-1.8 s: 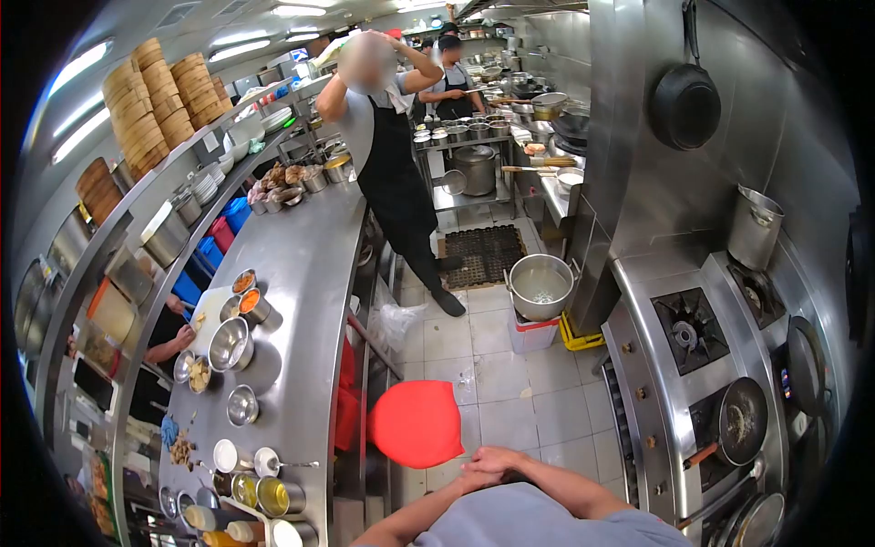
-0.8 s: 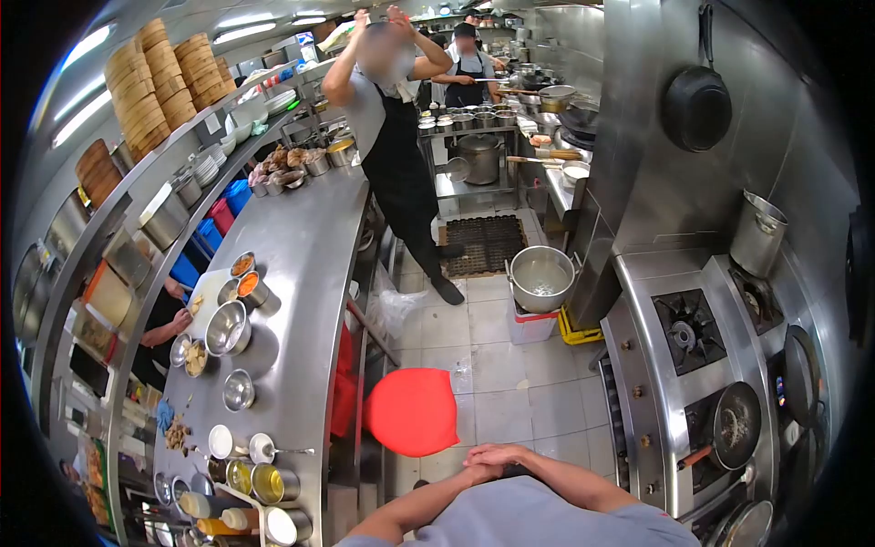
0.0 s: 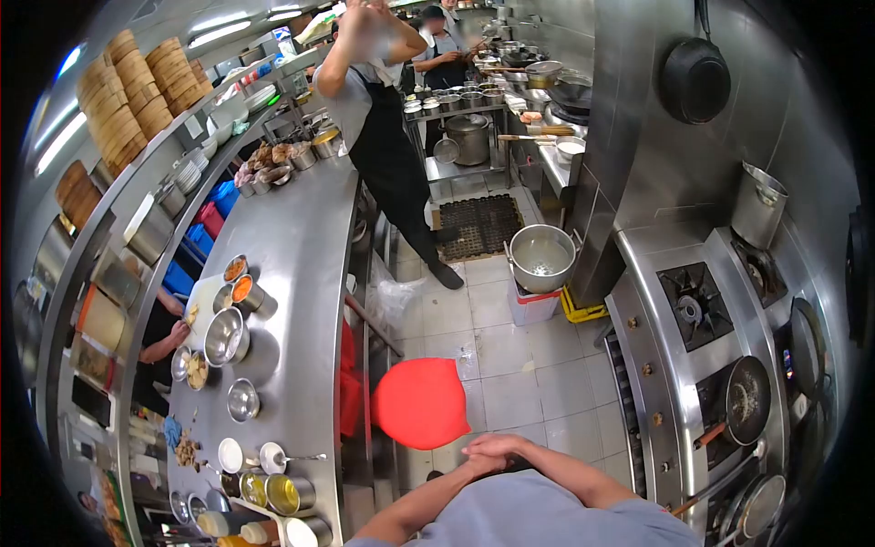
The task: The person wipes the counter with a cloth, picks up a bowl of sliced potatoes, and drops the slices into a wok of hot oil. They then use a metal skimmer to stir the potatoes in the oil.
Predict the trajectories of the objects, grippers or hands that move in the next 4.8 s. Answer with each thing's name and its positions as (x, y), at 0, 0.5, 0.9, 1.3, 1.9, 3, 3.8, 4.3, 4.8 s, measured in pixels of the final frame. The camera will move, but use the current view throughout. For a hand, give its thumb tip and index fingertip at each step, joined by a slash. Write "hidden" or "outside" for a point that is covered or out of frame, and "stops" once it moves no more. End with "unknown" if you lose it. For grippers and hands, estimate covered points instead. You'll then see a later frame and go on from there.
right hand: (464, 449)/(467, 451) (487, 448)/(481, 444) (491, 452)/(489, 452) (481, 449)/(484, 453) (484, 448)/(485, 453) (484, 448)/(486, 451) (486, 442)/(479, 448) stops

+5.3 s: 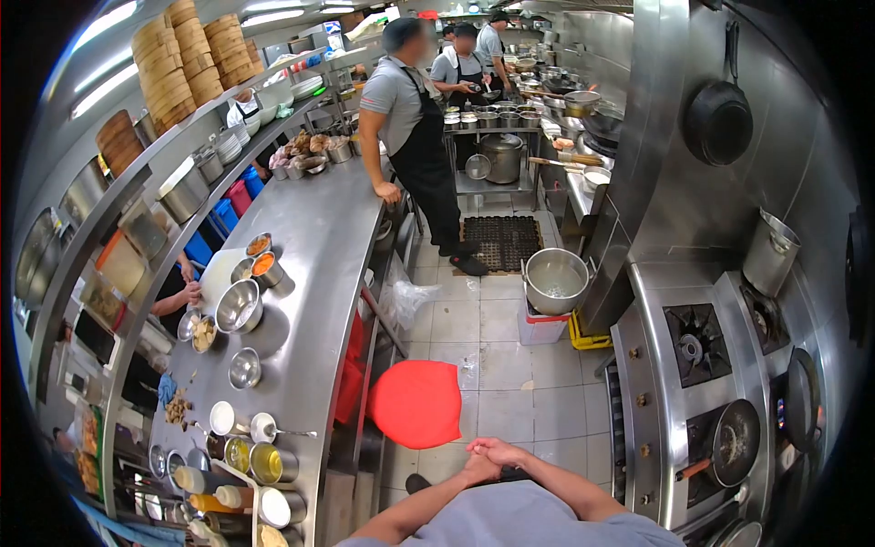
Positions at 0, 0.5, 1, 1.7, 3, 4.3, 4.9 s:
left hand: (496, 472)/(500, 462) (499, 471)/(500, 461) (497, 471)/(493, 462) (496, 476)/(499, 462) (511, 468)/(510, 458) (486, 478)/(486, 470) (451, 485)/(452, 478)
right hand: (475, 446)/(467, 449) (473, 447)/(469, 449) (473, 447)/(469, 449) (470, 452)/(468, 454) (463, 462)/(466, 456) (444, 464)/(449, 471) (425, 461)/(428, 468)

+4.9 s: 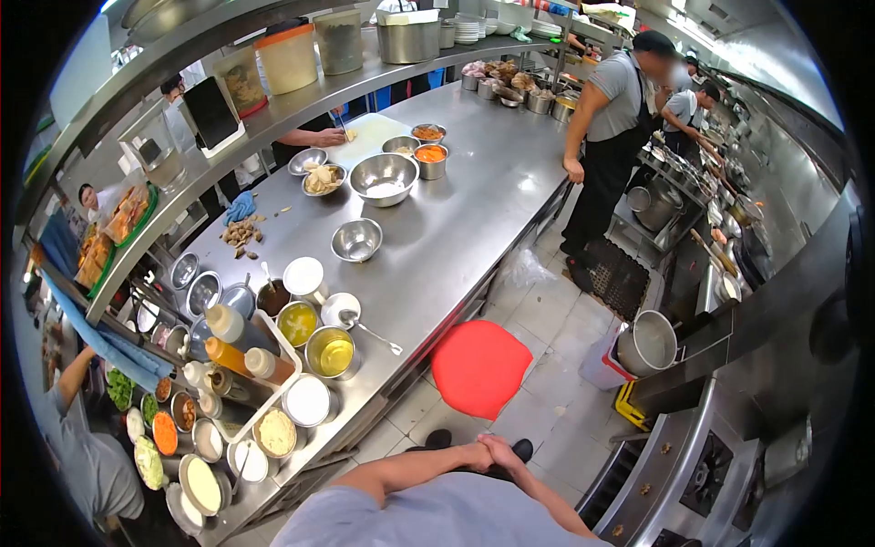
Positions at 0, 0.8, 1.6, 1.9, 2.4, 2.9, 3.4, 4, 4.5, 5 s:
right hand: (480, 433)/(475, 440) (486, 423)/(477, 431) (469, 423)/(467, 427) (462, 423)/(462, 428) (453, 424)/(453, 427) (455, 423)/(455, 428) (455, 422)/(455, 427) (457, 422)/(457, 426) (458, 421)/(457, 424) (470, 418)/(476, 426)

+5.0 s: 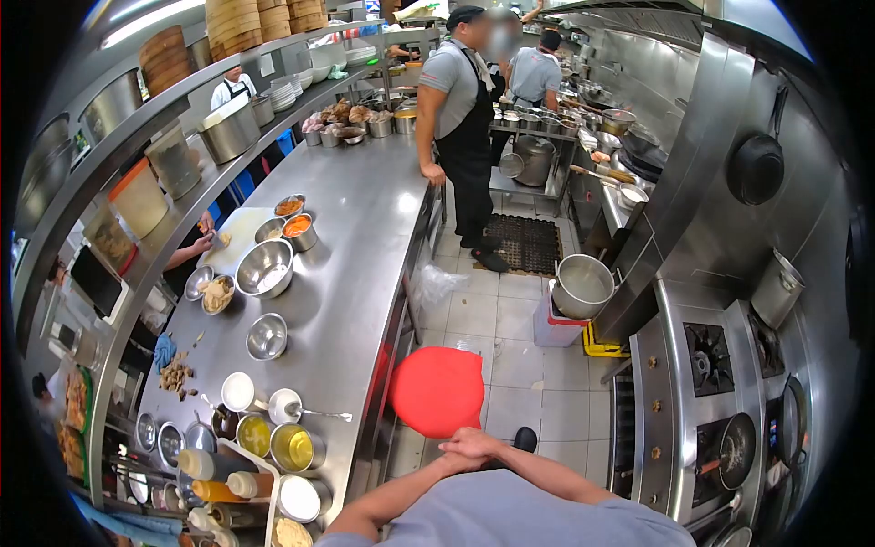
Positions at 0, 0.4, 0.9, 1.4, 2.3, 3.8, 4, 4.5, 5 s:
right hand: (443, 443)/(454, 447) (447, 444)/(458, 449) (447, 447)/(456, 453) (454, 443)/(455, 449) (441, 448)/(446, 456) (481, 424)/(484, 433) (494, 423)/(497, 436) (489, 409)/(494, 423) (472, 410)/(474, 423)

